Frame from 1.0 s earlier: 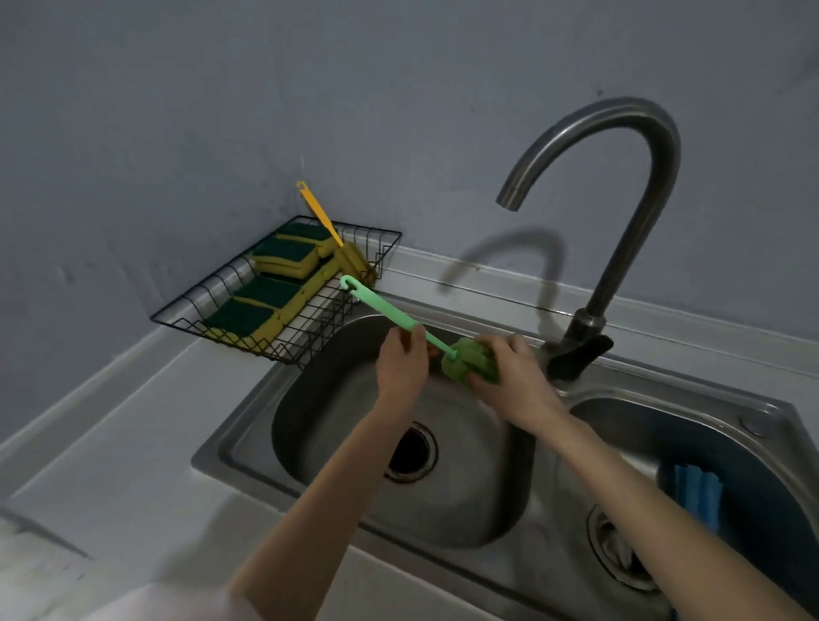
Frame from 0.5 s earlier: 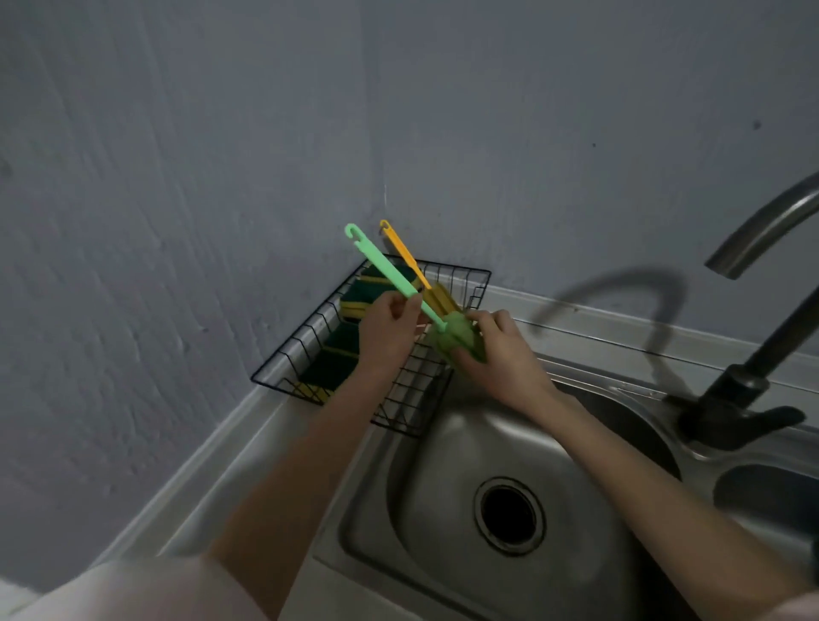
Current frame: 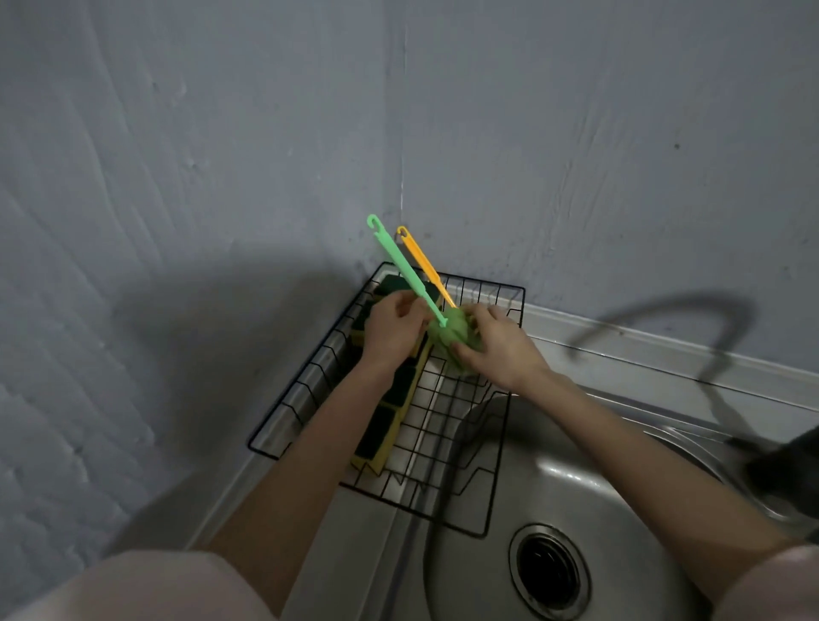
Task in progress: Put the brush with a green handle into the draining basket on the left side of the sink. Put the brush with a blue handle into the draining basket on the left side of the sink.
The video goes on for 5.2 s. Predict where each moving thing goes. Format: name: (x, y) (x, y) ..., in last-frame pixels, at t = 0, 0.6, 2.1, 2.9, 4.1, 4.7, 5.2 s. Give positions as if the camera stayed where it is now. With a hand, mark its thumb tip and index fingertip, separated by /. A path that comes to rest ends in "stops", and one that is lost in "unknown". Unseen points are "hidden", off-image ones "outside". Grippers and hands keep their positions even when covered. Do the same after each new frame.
green-handled sponge brush: (426, 298) (421, 317) (419, 324) stops
left hand: (421, 300)/(428, 300) (449, 334)/(449, 321) outside/(796, 580) outside outside outside (618, 505)/(627, 515)
right hand: (453, 344)/(464, 307) (447, 349)/(459, 325) outside outside outside outside (719, 545)/(699, 471)

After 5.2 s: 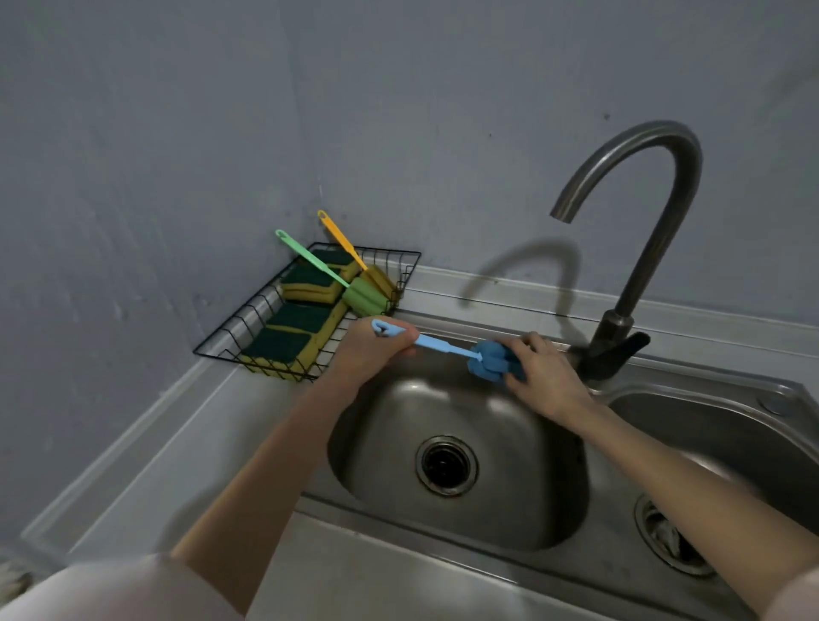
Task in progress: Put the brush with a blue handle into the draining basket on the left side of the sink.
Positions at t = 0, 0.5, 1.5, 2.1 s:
blue-handled sponge brush: (450, 348) (300, 269) (312, 283) (302, 289)
left hand: (415, 332)/(415, 332) (270, 246)/(278, 250) (298, 266)/(301, 266) (308, 302)/(311, 306)
right hand: (504, 375)/(497, 334) (371, 305)/(374, 274) (354, 318)/(366, 309) (346, 320)/(356, 299)

